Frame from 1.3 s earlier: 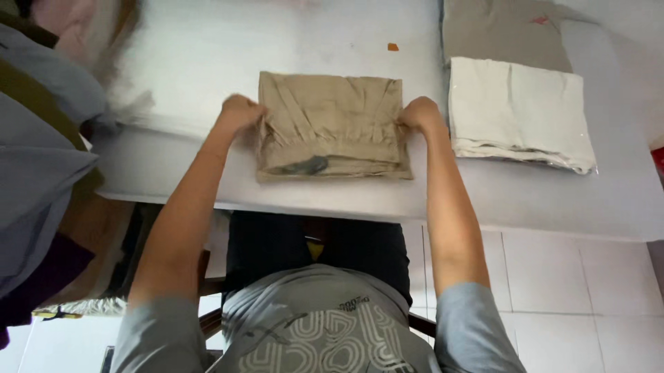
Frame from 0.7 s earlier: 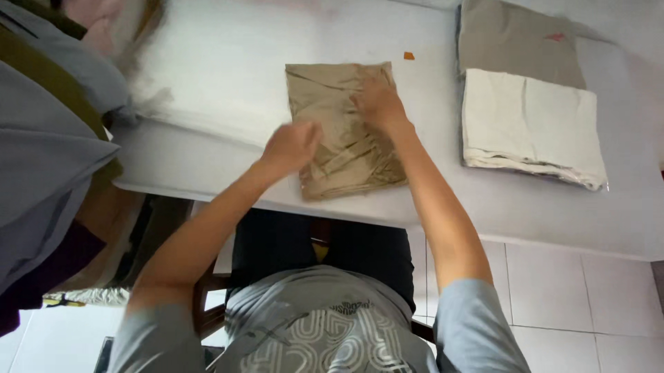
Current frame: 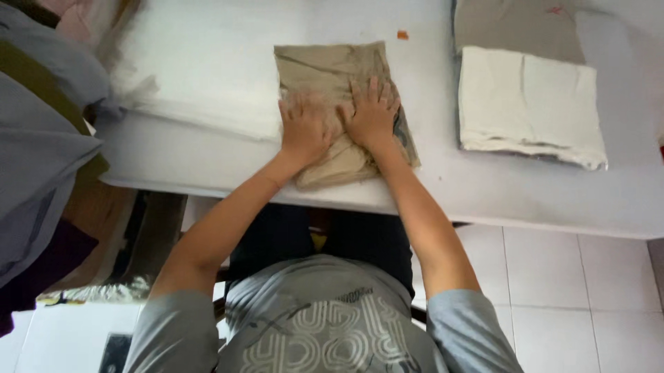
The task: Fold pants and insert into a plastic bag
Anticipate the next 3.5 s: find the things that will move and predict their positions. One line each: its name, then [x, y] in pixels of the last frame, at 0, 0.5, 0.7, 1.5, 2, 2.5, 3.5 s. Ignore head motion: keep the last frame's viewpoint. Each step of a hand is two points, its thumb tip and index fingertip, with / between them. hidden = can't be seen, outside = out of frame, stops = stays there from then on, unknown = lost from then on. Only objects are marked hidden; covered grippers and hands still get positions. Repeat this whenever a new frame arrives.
folded khaki pants: [340, 114] [339, 114] [339, 115] [338, 113] [337, 111] [344, 118] [312, 104]
left hand: [340, 130]/[330, 107] [363, 171]/[345, 119] [362, 171]/[345, 123] [360, 168]/[344, 123] [359, 160]/[341, 118] [303, 94]/[286, 90] [263, 109]/[242, 118]
right hand: [342, 109]/[355, 87] [335, 96]/[352, 71] [324, 83]/[346, 53] [321, 87]/[343, 60] [340, 72]/[351, 49] [373, 94]/[382, 88] [361, 100]/[370, 95]

